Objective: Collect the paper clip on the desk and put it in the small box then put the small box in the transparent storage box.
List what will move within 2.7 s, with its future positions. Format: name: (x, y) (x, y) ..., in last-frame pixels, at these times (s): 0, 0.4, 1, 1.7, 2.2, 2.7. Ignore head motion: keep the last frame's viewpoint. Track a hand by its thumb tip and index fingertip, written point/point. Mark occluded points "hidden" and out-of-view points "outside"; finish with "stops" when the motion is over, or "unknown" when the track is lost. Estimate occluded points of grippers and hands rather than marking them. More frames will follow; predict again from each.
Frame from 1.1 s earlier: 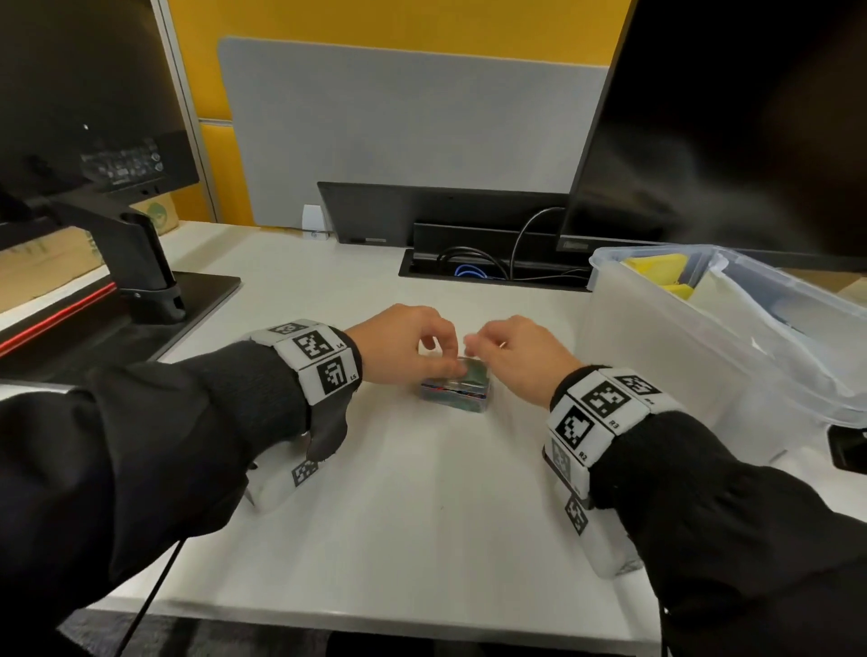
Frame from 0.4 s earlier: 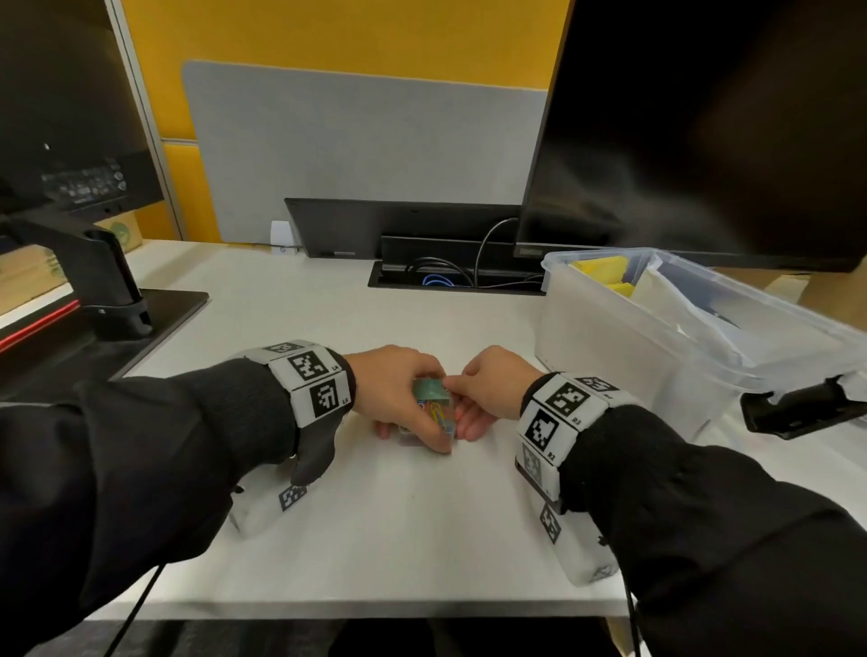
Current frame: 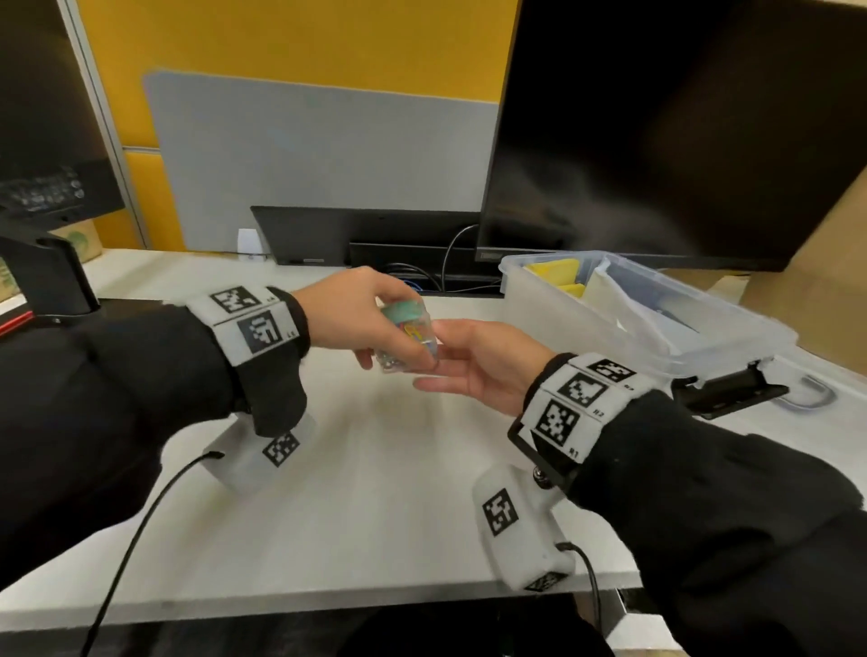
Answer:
small clear box of colored paper clips: (406, 336) (485, 317) (581, 319) (487, 302) (476, 287) hidden
left hand: (434, 359)/(434, 314) (511, 354)/(537, 284) (625, 350)/(625, 286) (521, 330)/(519, 272) (501, 291)/(513, 271) unknown
right hand: (428, 325)/(405, 330) (508, 310)/(466, 301) (620, 318)/(555, 305) (512, 254)/(469, 276) (494, 263)/(470, 264) unknown

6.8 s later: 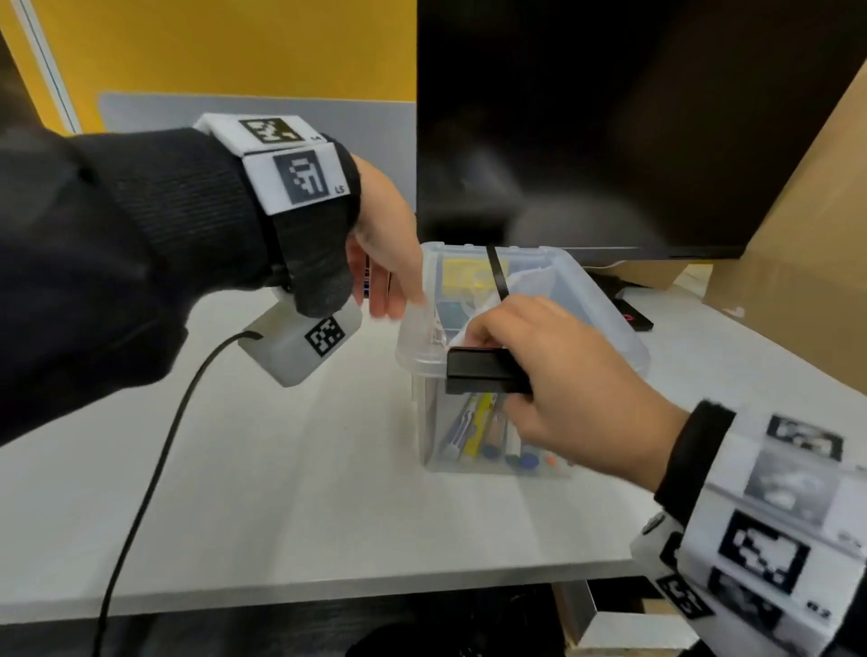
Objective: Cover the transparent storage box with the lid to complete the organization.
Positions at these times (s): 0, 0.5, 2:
transparent storage box: (508, 379) (404, 373) (369, 348)
clear lid with black handle: (515, 298) (406, 307) (367, 290)
left hand: (413, 285)/(387, 305) (365, 259)/(327, 272) (282, 280)/(248, 274)
right hand: (495, 387)/(458, 348) (540, 323)/(501, 333) (420, 280)/(478, 276)

